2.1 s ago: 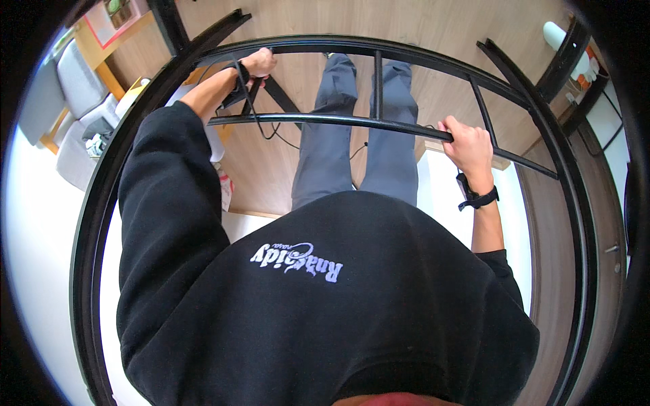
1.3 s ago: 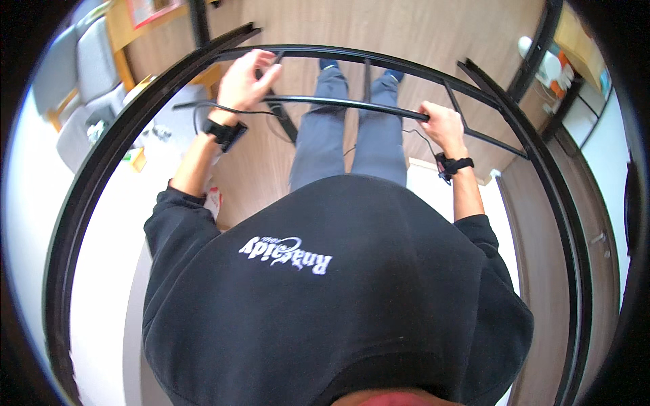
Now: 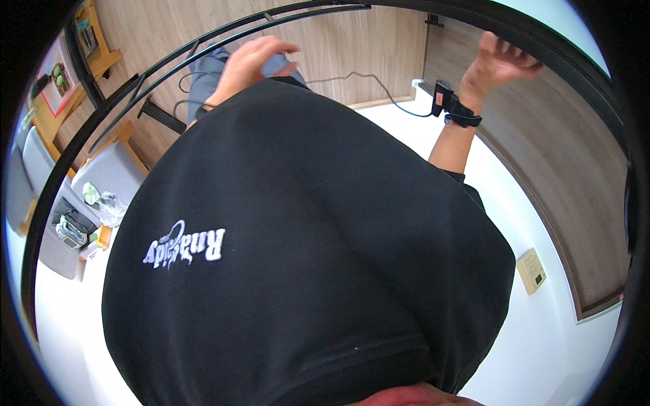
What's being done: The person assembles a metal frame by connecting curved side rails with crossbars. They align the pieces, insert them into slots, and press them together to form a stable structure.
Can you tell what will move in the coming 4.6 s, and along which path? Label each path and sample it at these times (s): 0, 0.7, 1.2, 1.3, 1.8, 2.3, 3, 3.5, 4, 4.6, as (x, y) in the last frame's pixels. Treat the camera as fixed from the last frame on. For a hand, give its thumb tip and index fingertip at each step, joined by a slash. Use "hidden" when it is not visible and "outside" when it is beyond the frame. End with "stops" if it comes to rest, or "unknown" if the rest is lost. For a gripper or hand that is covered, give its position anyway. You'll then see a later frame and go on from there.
black metal crossbar with short rungs: (201, 53) (228, 56) (231, 54) (231, 53) (227, 57) (231, 53) (226, 50) (222, 51) (230, 46) (225, 49)
left hand: (294, 67)/(297, 51) (365, 33)/(362, 20) (362, 30)/(354, 16) (363, 30)/(354, 16) (361, 32)/(357, 16) (364, 31)/(360, 22) (366, 29)/(354, 26) (355, 24)/(349, 27) (347, 24)/(339, 25) (349, 25)/(341, 27)
right hand: (481, 41)/(545, 57) (574, 109)/(592, 94) (564, 115)/(602, 125) (560, 113)/(601, 124) (559, 123)/(598, 123) (558, 120)/(593, 121) (560, 127)/(597, 136) (565, 126)/(595, 131) (558, 134)/(593, 149) (569, 142)/(599, 161)

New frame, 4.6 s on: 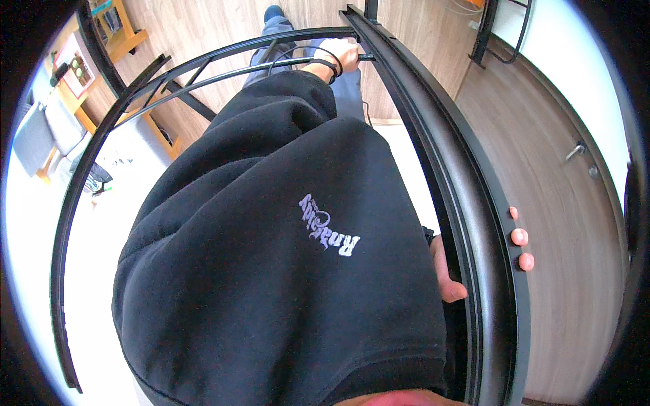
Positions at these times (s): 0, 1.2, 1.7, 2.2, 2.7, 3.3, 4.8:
black metal crossbar with short rungs: (225, 75) (226, 77) (230, 75) (234, 74) (238, 71) (243, 55) (240, 71)
left hand: (355, 57)/(348, 57) (358, 60)/(350, 62) (357, 59)/(348, 58) (360, 59)/(349, 58) (367, 72)/(359, 63) (367, 70)/(356, 61) (372, 58)/(369, 59)
right hand: (470, 304)/(506, 335) (477, 306)/(514, 334) (476, 293)/(534, 302) (474, 293)/(536, 301) (463, 294)/(534, 302) (463, 287)/(537, 292) (492, 307)/(555, 299)

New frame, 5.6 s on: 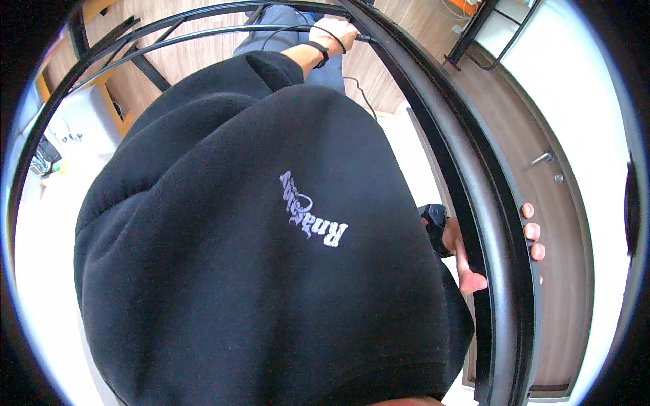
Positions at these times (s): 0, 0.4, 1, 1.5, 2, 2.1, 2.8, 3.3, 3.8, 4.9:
black metal crossbar with short rungs: (206, 32) (200, 33) (195, 28) (179, 31) (138, 48) (138, 48) (155, 40) (186, 37) (179, 41) (180, 50)
left hand: (348, 36)/(347, 37) (340, 29)/(340, 29) (335, 27)/(333, 29) (318, 37)/(315, 17) (166, 83)/(146, 71) (136, 102)/(119, 94) unknown
right hand: (485, 287)/(545, 288) (482, 278)/(550, 289) (498, 265)/(552, 270) (501, 261)/(551, 248) (409, 94)/(402, 91) (333, 64)/(349, 51) (84, 88)/(85, 74) (90, 91)/(92, 79) (84, 97)/(92, 87) (76, 111)/(84, 102)

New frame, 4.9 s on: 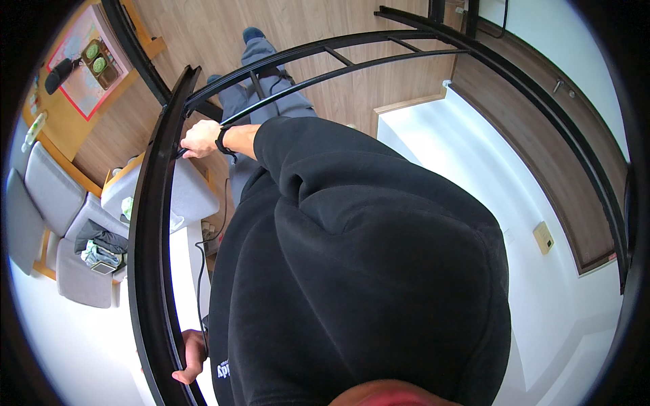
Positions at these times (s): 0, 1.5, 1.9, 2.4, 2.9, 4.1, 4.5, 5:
black metal crossbar with short rungs: (310, 81) (325, 84) (322, 83) (326, 83) (327, 84) stops
left hand: (158, 345)/(171, 371) (174, 340)/(171, 361) (170, 334)/(171, 355) (179, 369)/(159, 370) (194, 376)/(144, 376) (147, 343)/(153, 337) (150, 339)/(153, 338) (145, 347)/(150, 341)
right hand: (186, 159)/(192, 149) (195, 157)/(203, 146) (193, 155)/(200, 143) (195, 155)/(203, 143) stops

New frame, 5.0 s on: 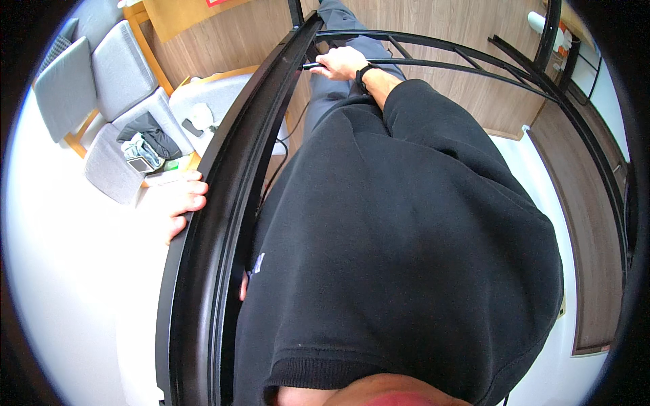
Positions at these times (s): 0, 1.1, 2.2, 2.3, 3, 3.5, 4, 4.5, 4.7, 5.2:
left hand: (175, 227)/(190, 218) (186, 225)/(191, 219) (255, 298)/(190, 236) (251, 300)/(189, 235) (219, 269)/(161, 230) (224, 292)/(160, 231) (221, 282)/(165, 225) (224, 271)/(167, 226) (195, 250)/(147, 218) (281, 141)/(262, 123)
right hand: (312, 71)/(325, 66) (306, 78)/(314, 71) (324, 72)/(326, 66) (324, 74)/(326, 68) (325, 74)/(329, 68) (327, 73)/(331, 69) (328, 73)/(331, 66) (328, 73)/(331, 68) (330, 72)/(334, 69) (332, 73)/(338, 70)

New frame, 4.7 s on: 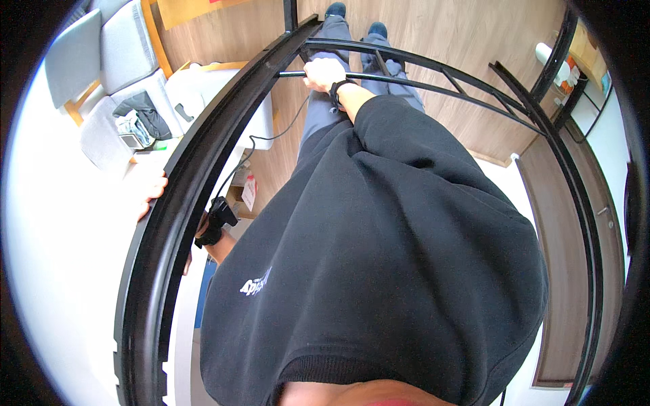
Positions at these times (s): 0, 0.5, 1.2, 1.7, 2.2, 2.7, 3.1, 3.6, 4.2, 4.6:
left hand: (154, 228)/(120, 196) (242, 142)/(230, 122) (294, 63)/(299, 66) (299, 68)/(302, 70) (292, 67)/(301, 67) (297, 68)/(307, 69) (314, 66)/(312, 71) (334, 65)/(333, 71) (303, 67)/(309, 72) (309, 67)/(313, 74)
right hand: (307, 79)/(312, 75) (308, 80)/(315, 77) (312, 80)/(318, 75) (318, 77)/(323, 76) (321, 76)/(326, 78) (320, 74)/(325, 76) (321, 73)/(326, 74) (322, 76)/(325, 76) stops

